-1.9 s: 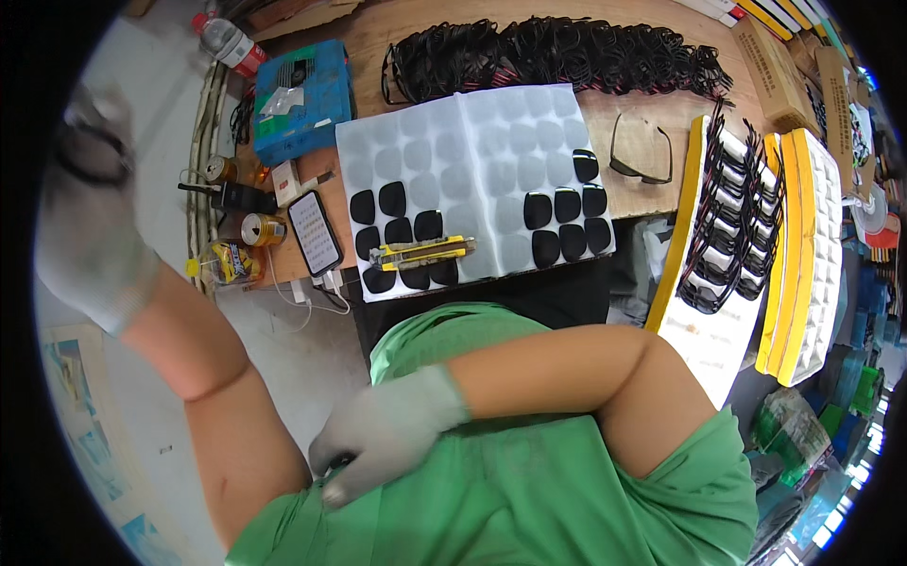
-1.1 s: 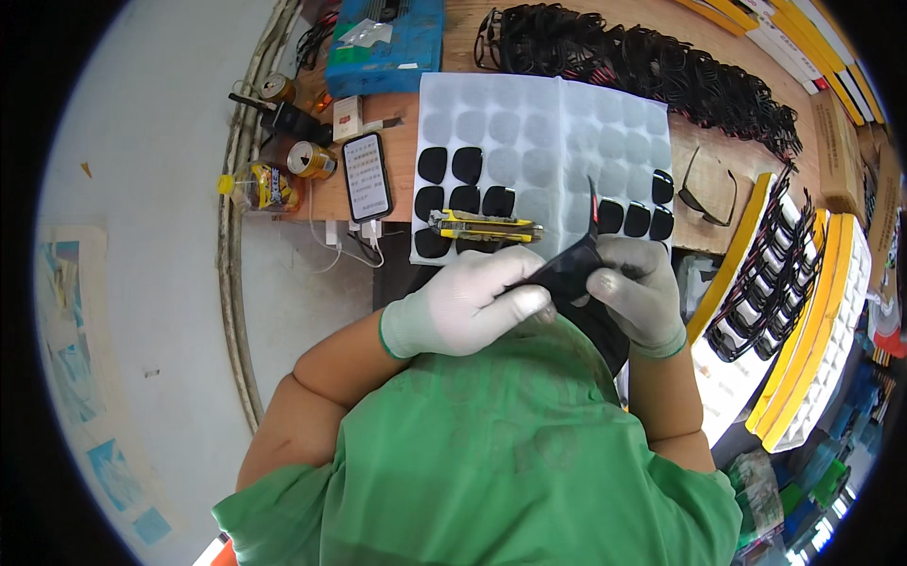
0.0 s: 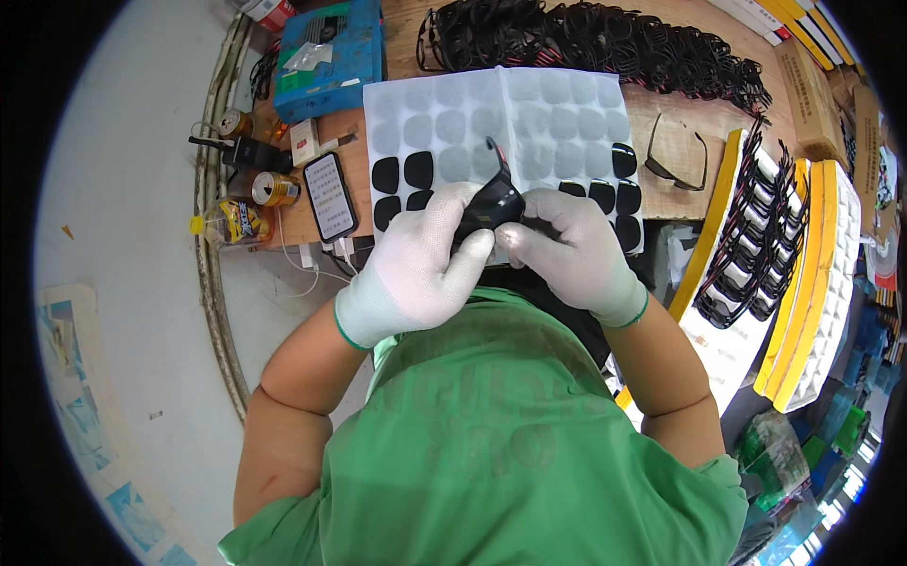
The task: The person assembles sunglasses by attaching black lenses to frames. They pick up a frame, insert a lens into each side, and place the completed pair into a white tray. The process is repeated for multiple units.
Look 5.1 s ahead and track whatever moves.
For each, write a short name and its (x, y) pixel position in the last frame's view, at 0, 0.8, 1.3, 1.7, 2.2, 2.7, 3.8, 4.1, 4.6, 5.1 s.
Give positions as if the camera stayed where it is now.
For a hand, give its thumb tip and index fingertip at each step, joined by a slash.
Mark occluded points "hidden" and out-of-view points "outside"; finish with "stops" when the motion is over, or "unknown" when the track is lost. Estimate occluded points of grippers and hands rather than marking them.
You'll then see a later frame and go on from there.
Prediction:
black sunglasses frame with red-marked arms: (489, 209) (501, 199) (521, 220) (511, 242) (507, 239) (507, 230) (490, 196) (468, 181) (474, 191) (506, 175)
black lens: (495, 208) (527, 235) (534, 255) hidden hidden hidden (520, 239) (492, 225) (493, 237) (521, 218)
black lens: (418, 170) (423, 166) (484, 217) (501, 245) (501, 242) (502, 232) (452, 170) (436, 152) (442, 152) (475, 144)
left hand: (481, 236)/(488, 197) (435, 177)/(408, 151) (477, 213)/(466, 188) (475, 242)/(483, 230) (484, 246)/(478, 240) (485, 236)/(487, 233) (438, 194)/(450, 209) (423, 176)/(448, 186) (479, 242)/(468, 231) (459, 238)/(435, 191)
right hand: (502, 240)/(509, 241) (562, 249)/(535, 228) (519, 257)/(511, 204) (525, 269)/(503, 270) (530, 263)/(505, 248) (525, 251)/(516, 256) (515, 243)/(520, 224) (519, 257)/(517, 258) (514, 259)/(520, 259) (540, 236)/(530, 245)

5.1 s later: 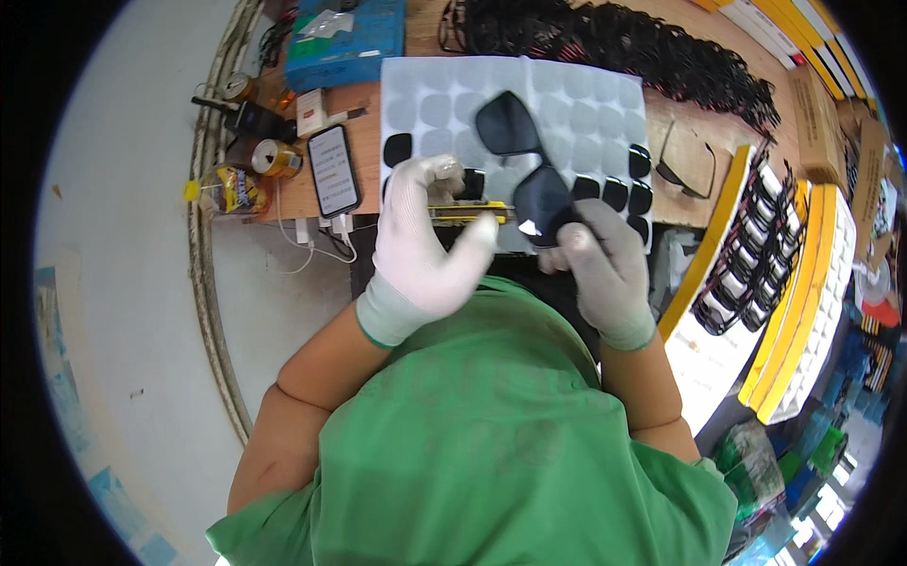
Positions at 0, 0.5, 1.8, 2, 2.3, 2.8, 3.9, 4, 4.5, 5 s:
black sunglasses frame with red-marked arms: (533, 161) (541, 241) (544, 217) (529, 233) (548, 267) (539, 249) (530, 244) (531, 243) (562, 281) (534, 282)
black lens: (544, 207) hidden (543, 220) (528, 234) (559, 257) (539, 246) (541, 239) (538, 239) (582, 266) (546, 277)
black lens: (506, 126) hidden hidden hidden (508, 307) hidden hidden hidden (503, 315) (463, 295)
left hand: (481, 222)/(460, 169) (515, 239)/(556, 197) (512, 233)/(529, 168) (521, 270)/(532, 204) (532, 272)/(541, 266) (511, 253)/(519, 256) (514, 268)/(521, 225) (523, 269)/(520, 223) (502, 337)/(485, 313) (473, 323)/(431, 294)
right hand: (564, 227)/(550, 235) (571, 219)/(555, 266) (542, 246)/(543, 238) (554, 239)/(541, 238) (588, 262)/(557, 256) (566, 247)/(548, 250) (543, 255)/(555, 259) (542, 260)/(554, 262) (605, 288)/(594, 264) (534, 306)/(544, 269)

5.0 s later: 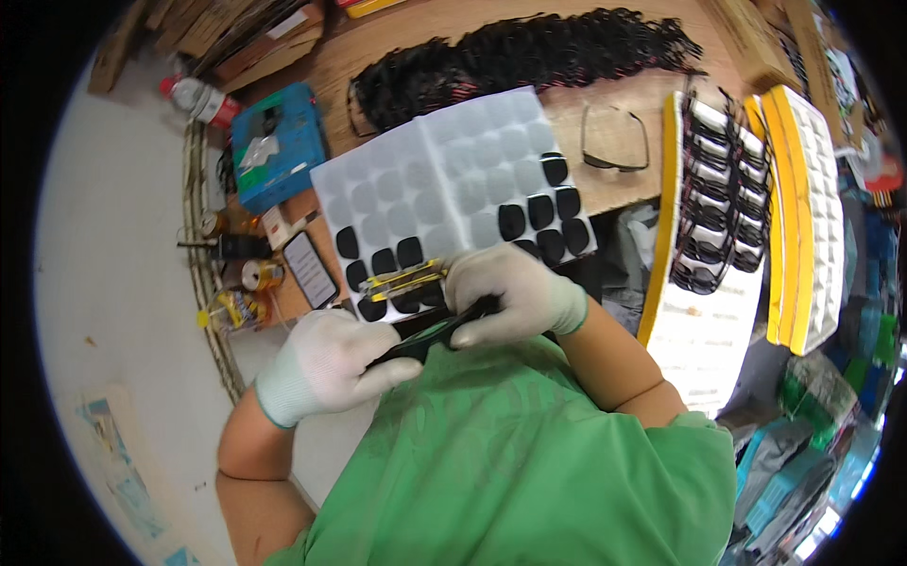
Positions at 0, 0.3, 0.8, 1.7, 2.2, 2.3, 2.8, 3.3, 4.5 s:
black sunglasses frame with red-marked arms: (432, 334) (463, 317) (626, 169) (615, 165) stops
black sunglasses frame with red-marked arms: (360, 108) (360, 108) (360, 108) (340, 100) (477, 223) (477, 236) (485, 288) (487, 287) (447, 279)
black lens: (554, 168) (554, 168) (554, 168) (556, 171) (502, 213) (503, 225) (489, 275) (487, 280) (420, 280)
left hand: (415, 373)/(380, 358) (447, 350)/(410, 335) (406, 267)/(398, 252) (339, 88)/(338, 99) (471, 246)/(478, 222) (471, 260)/(481, 238) (476, 310)/(479, 299) (476, 303)/(478, 303) (436, 309)/(427, 269)
right hand: (462, 347)/(466, 313) (491, 338)/(476, 306) (626, 191)/(616, 166) (566, 192)/(566, 160) (523, 232)/(524, 196) (525, 240)/(526, 204) (529, 279)/(523, 250) (521, 278)/(506, 277) (454, 298)/(477, 301)

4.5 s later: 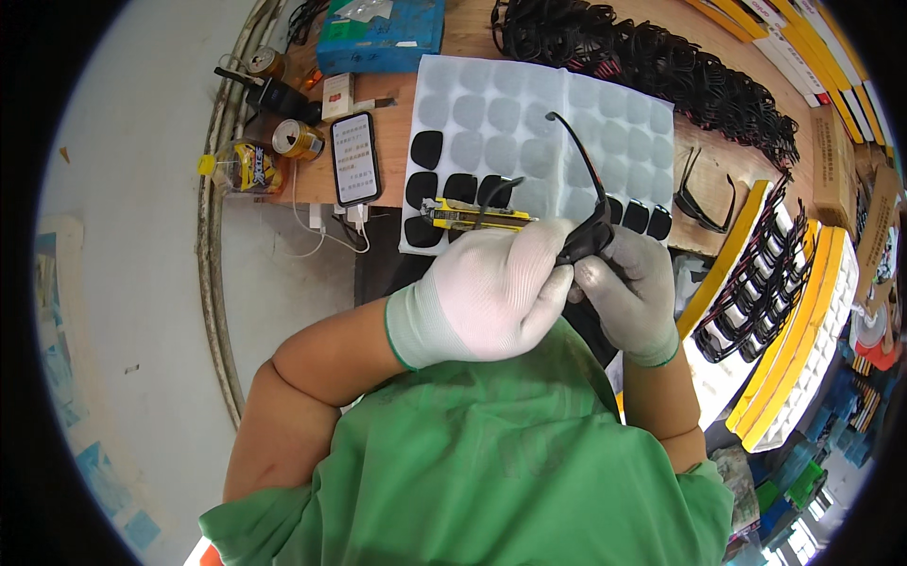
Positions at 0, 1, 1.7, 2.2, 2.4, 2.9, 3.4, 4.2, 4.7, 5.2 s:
black sunglasses frame with red-marked arms: (703, 209) (703, 209) (703, 209) (703, 209) (703, 209) (703, 209) (703, 209) (698, 255) (721, 371) (731, 372)
black sunglasses frame with red-marked arms: (574, 246) (607, 235) (582, 265) (595, 270) (602, 273) (622, 267) (657, 279) (735, 272) (727, 375) (735, 374)
assembled black sunglasses: (699, 216) (699, 216) (699, 216) (699, 216) (699, 216) (699, 216) (699, 216) (686, 249) (714, 367) (724, 369)
black lens: (587, 241) (595, 277) hidden hidden hidden hidden hidden hidden hidden hidden
black lens: (425, 149) (508, 191) (569, 261) (567, 265) (578, 269) (608, 262) (590, 278) hidden hidden hidden
left hand: (557, 275)/(577, 229) (503, 195)/(499, 184) (541, 267)/(559, 250) (540, 263)/(553, 257) (560, 275)/(558, 270) (581, 278)/(574, 281) (580, 284)/(587, 271) (604, 316)/(619, 300) (630, 359)/(639, 345) (625, 362)/(633, 347)
right hand: (570, 268)/(581, 281) (591, 278)/(593, 231) (590, 285)/(569, 290) (583, 289)/(574, 296) (593, 287)/(587, 292) (594, 283)/(602, 286) (597, 293)/(581, 260) (690, 269)/(692, 253) (710, 374)/(720, 362) (721, 386)/(737, 369)

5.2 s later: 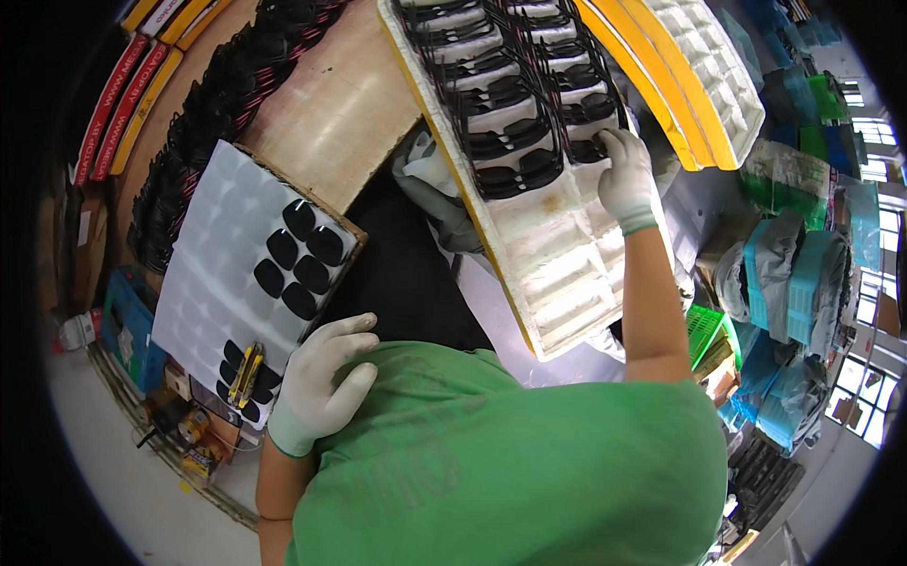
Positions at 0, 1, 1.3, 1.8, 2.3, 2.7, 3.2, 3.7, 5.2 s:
left hand: (365, 373)/(369, 345) outside outside/(624, 544) (577, 450)/(549, 351) outside/(651, 523) (714, 562)/(752, 470) outside/(554, 563) (552, 530)/(580, 451) (307, 484)/(326, 462)
right hand: (613, 165)/(603, 133) (289, 316)/(270, 325) (285, 301)/(268, 310) (185, 109)/(161, 131) (179, 191)/(158, 216) (177, 274)/(168, 282) (165, 138)/(150, 159) (142, 148)/(137, 156) outside

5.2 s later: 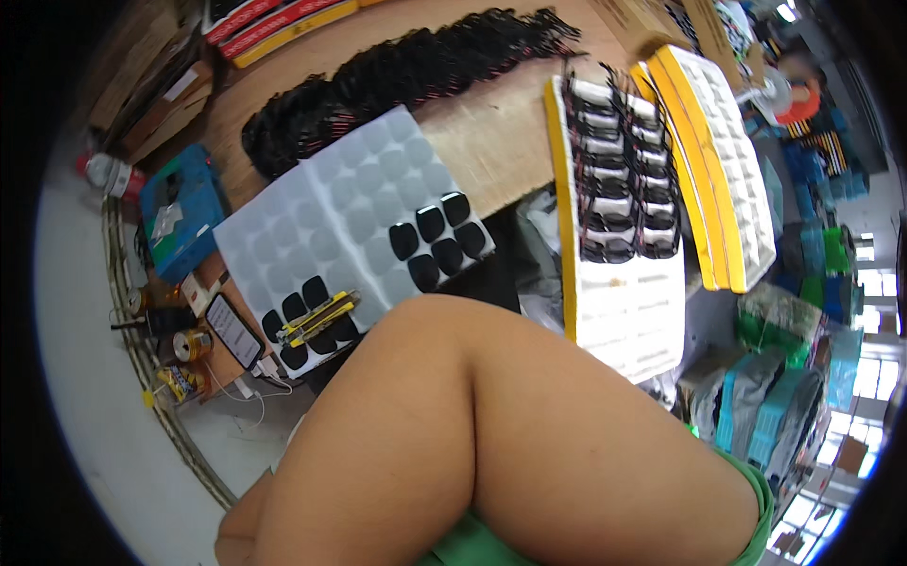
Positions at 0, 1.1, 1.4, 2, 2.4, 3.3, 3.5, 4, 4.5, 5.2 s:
yellow utility knife: (317, 318) (317, 318) (317, 318) (317, 318) (317, 318) (317, 318) (312, 320) (286, 269) stops
black sunglasses frame: hidden (267, 148) (267, 148) (267, 148) (267, 148) (267, 148) (267, 148) (267, 148) (267, 148) (247, 154)
left hand: (347, 443)/(366, 430) (47, 283)/(110, 191) (108, 277)/(166, 224) (677, 552)/(722, 502) (725, 527)/(754, 477) (580, 466)/(568, 424) (473, 425)/(478, 397) (323, 391)/(322, 379) (276, 144)/(248, 155) (245, 158)/(228, 157)
right hand: outside outside/(338, 564) outside (406, 338)/(375, 345) (401, 346)/(373, 346) (385, 300)/(365, 283) (349, 319)/(328, 292) (315, 266)/(302, 249) (408, 230)/(407, 203) (411, 255)/(412, 241)

